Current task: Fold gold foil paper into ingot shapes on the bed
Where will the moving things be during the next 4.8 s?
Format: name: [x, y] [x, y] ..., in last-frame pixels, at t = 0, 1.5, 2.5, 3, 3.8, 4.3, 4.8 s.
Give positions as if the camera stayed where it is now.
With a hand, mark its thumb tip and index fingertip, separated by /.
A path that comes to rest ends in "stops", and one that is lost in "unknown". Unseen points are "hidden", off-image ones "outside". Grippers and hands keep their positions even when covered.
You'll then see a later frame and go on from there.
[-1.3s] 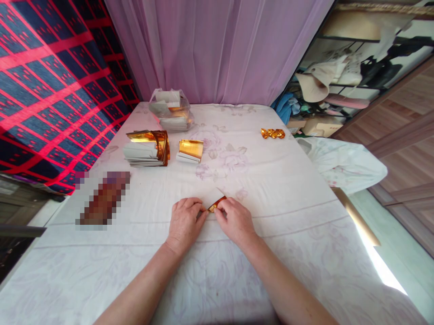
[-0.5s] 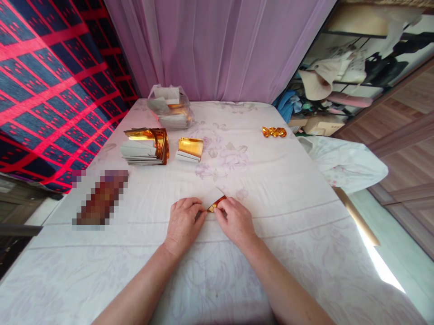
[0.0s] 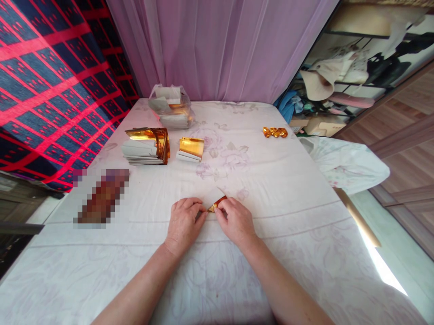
left hand: [204, 211]/[204, 212] [206, 222]/[211, 210] stops

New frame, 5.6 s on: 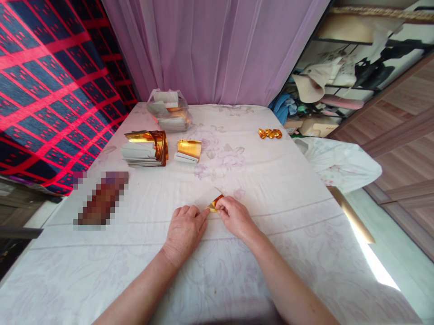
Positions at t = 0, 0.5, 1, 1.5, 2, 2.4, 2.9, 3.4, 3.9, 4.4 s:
right hand: [222, 211]/[216, 211] [219, 209]/[216, 211] [213, 203]/[216, 208] [213, 208]/[215, 209] [219, 210]/[215, 210] [219, 210]/[214, 210] [219, 210]/[214, 210] [219, 210]/[214, 211] [219, 211]/[213, 211] [215, 214]/[207, 208]

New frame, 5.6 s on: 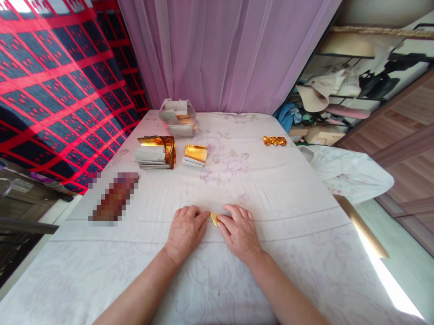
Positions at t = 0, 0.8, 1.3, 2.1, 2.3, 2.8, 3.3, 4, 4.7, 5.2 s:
folded gold foil paper: [214, 218] [218, 224] [220, 227] [220, 223] [221, 223] [220, 220] [222, 219] [221, 217] [218, 215] [218, 215]
left hand: [205, 221]/[210, 214] [212, 226]/[214, 224] [211, 240]/[213, 225] [213, 240]/[213, 225] [213, 238]/[215, 223] [215, 232]/[216, 221] [219, 224]/[220, 218] [217, 222]/[218, 218] [218, 231]/[220, 223] [218, 231]/[221, 224]
right hand: [220, 221]/[217, 219] [222, 219]/[217, 222] [212, 216]/[220, 217] [211, 208]/[217, 211] [211, 207]/[218, 211] [232, 223]/[225, 223] [228, 229]/[224, 221] [230, 223]/[225, 222] [226, 218]/[228, 220] [226, 215]/[230, 219]

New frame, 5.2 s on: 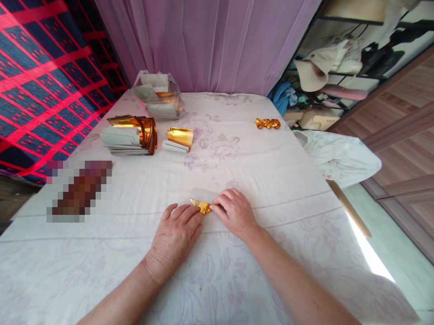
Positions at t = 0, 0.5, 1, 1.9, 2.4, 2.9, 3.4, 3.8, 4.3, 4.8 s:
right hand: [212, 205]/[216, 209] [212, 203]/[216, 207] [215, 204]/[216, 208] [216, 203]/[216, 208] [216, 205]/[215, 208] [211, 206]/[215, 206] [216, 204]/[213, 206] [222, 203]/[213, 205] [213, 205]/[213, 206] [213, 206]/[213, 207]

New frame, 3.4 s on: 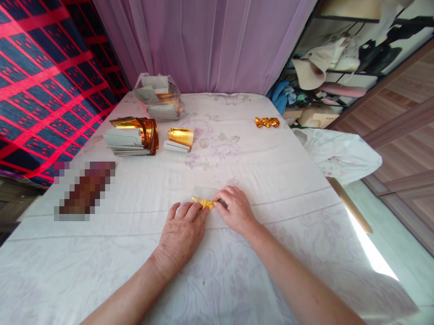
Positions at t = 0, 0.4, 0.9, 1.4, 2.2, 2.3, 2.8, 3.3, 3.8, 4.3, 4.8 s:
left hand: [203, 220]/[208, 209] [202, 220]/[208, 209] [202, 221]/[210, 210] [202, 221]/[210, 210] [199, 223]/[206, 215] [199, 223]/[206, 215] [199, 223]/[206, 215] [201, 221]/[206, 215] [196, 212]/[203, 205] [196, 210]/[201, 201] [200, 209]/[200, 203]
right hand: [217, 201]/[214, 203] [222, 200]/[215, 202] [214, 203]/[214, 203] [214, 203]/[214, 204] [214, 203]/[214, 204] [214, 203]/[214, 204] [214, 204]/[214, 203] [225, 202]/[214, 201] [213, 209]/[208, 206] [213, 212]/[207, 206] [211, 209]/[208, 207]

